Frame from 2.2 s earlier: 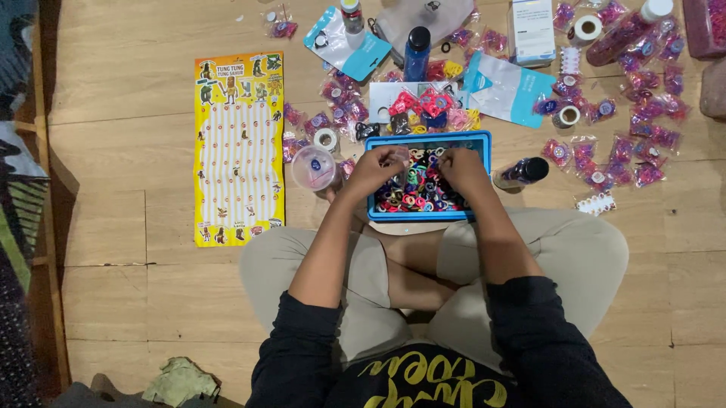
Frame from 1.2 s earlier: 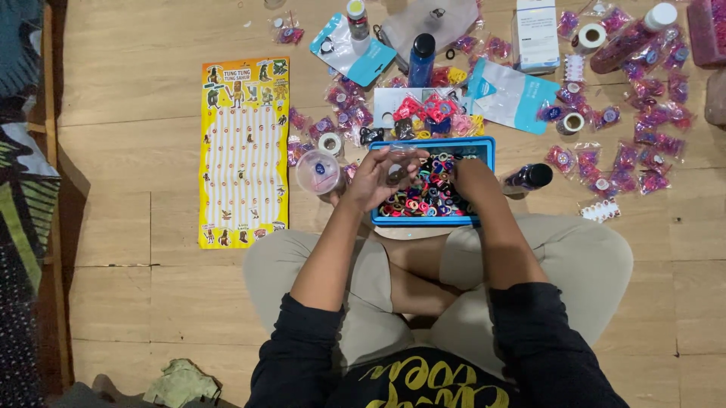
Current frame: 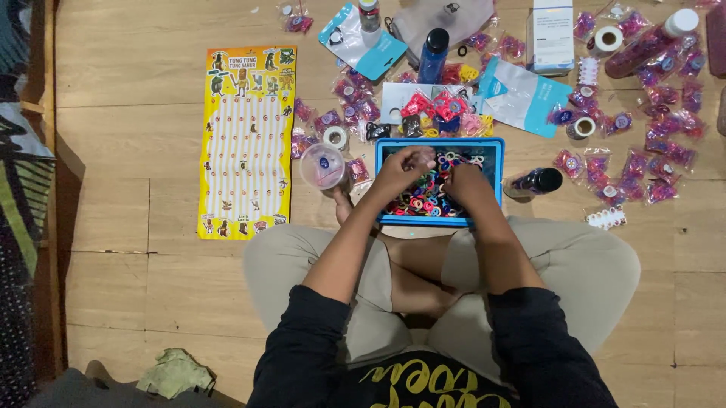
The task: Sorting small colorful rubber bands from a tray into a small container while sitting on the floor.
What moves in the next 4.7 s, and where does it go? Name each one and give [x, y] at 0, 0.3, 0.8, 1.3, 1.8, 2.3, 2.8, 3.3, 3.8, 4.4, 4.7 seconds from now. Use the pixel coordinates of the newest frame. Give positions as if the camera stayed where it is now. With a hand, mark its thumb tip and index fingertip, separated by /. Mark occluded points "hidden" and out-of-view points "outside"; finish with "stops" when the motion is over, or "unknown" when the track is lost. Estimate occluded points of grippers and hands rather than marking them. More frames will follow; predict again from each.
small clear plastic bag of dark rubber bands: [417, 161] [429, 172] [428, 170] [427, 167] [428, 167] [429, 168] [426, 167] [430, 167] [443, 173] [444, 174] [433, 172]
left hand: [433, 166]/[430, 148] [437, 183]/[433, 159] [436, 180]/[430, 158] [434, 177]/[427, 156] [436, 176]/[427, 156] [436, 176]/[427, 156] [434, 174]/[425, 155] [440, 178]/[433, 153] [456, 180]/[441, 160] [453, 181]/[442, 161] [447, 171]/[433, 156]
right hand: [447, 186]/[451, 187] [452, 166]/[451, 164] [446, 165]/[446, 163] [452, 171]/[454, 175] [448, 189]/[454, 191] [440, 195]/[447, 192] [441, 192]/[444, 190] [479, 171]/[479, 166] [463, 170]/[460, 159] [465, 164]/[460, 157] [472, 194]/[472, 196]

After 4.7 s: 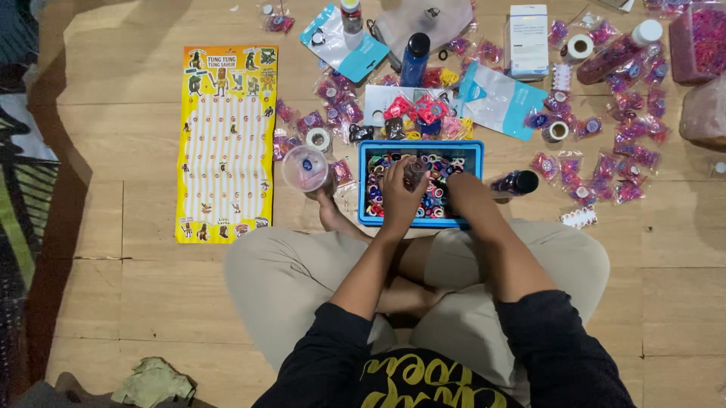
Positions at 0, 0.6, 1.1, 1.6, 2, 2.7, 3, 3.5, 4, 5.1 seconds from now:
right hand: [453, 195]/[452, 197] [434, 173]/[431, 174] [445, 186]/[445, 191] [440, 185]/[433, 181] [438, 159]/[438, 153] [425, 165]/[424, 169] [425, 162]/[423, 168] [436, 196]/[438, 194] [431, 195]/[421, 192] [449, 187]/[449, 191]

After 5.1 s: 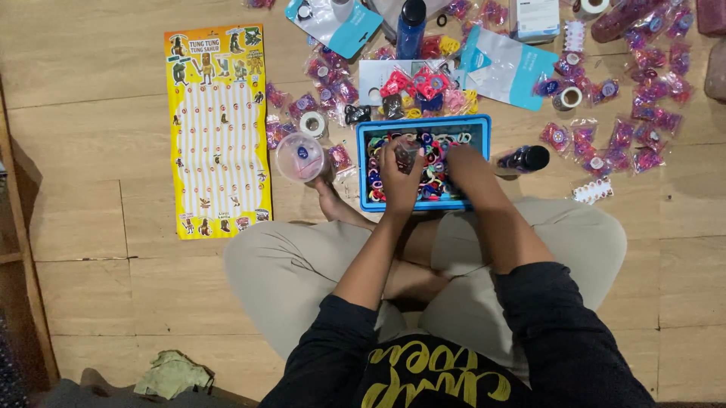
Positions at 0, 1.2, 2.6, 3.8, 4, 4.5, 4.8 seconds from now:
small clear plastic bag of dark rubber bands: [405, 155] [397, 153] [420, 155] [417, 145] [415, 148] [395, 130] [389, 127]
left hand: [422, 150]/[405, 140] [410, 149]/[396, 138] [433, 159]/[420, 135] [427, 151]/[420, 134] [427, 148]/[424, 135] [389, 134]/[394, 126] [380, 132]/[384, 126]
right hand: [453, 163]/[454, 168] [425, 176]/[426, 171] [426, 150]/[428, 144] [435, 135]/[436, 132] [432, 137]/[428, 137] [440, 156]/[443, 159] [435, 164]/[432, 164]

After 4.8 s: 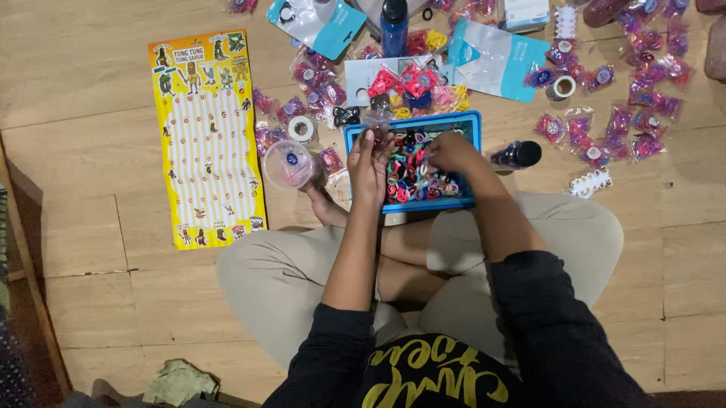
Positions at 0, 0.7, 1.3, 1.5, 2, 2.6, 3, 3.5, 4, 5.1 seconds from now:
small clear plastic bag of dark rubber bands: [378, 128] [350, 127] [291, 125] [291, 128] [291, 114] [327, 119] [334, 123] [326, 120] [314, 118] [317, 118]
left hand: [369, 134]/[373, 127] [338, 130]/[346, 123] [282, 129]/[279, 115] [277, 130]/[275, 113] [288, 113]/[271, 96] [347, 122]/[319, 97] [351, 123]/[331, 101] [348, 124]/[320, 99] [329, 116]/[310, 98] [331, 116]/[316, 97]
right hand: [428, 161]/[426, 161] [436, 145]/[421, 140] [414, 175]/[400, 148] [430, 157]/[424, 135] [428, 158]/[426, 135] [400, 172]/[391, 153] [421, 159]/[404, 153] [413, 158]/[409, 140] [406, 164]/[412, 153] [428, 156]/[434, 146]

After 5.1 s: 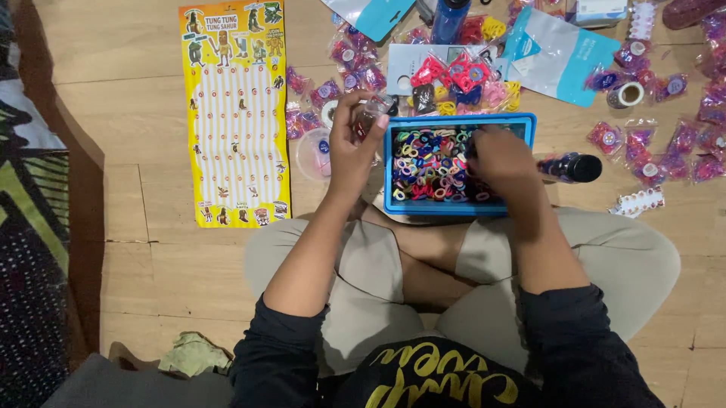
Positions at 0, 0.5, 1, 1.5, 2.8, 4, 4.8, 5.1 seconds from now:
right hand: [470, 160]/[476, 149] [411, 181]/[408, 165] [473, 146]/[477, 150] [433, 168]/[427, 157] [449, 155]/[450, 155] [442, 165]/[436, 151] [423, 177]/[414, 171] [415, 157]/[412, 157]

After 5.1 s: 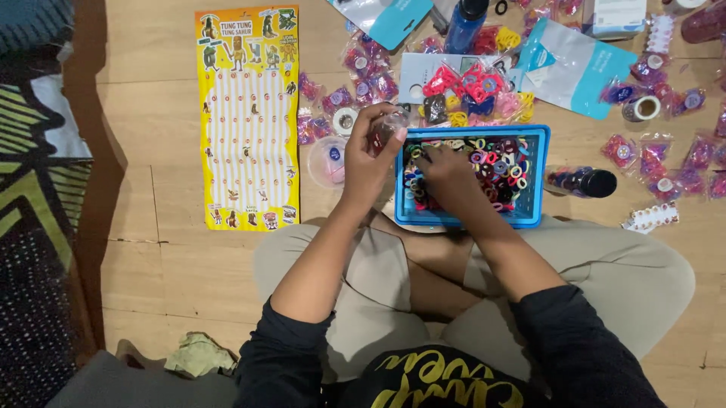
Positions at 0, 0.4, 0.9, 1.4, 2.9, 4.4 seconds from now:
small clear plastic bag of dark rubber bands: [386, 129] [385, 131] [384, 132] [381, 139] [421, 161] [357, 146]
left hand: [402, 129]/[391, 108] [402, 130]/[391, 110] [402, 130]/[390, 108] [400, 137]/[387, 115] [407, 143]/[439, 141] [334, 135]/[374, 117]
right hand: [426, 166]/[423, 166] [444, 193]/[448, 192] [413, 178]/[412, 155] [445, 178]/[454, 176] [465, 152]/[464, 139] [465, 154]/[460, 154]

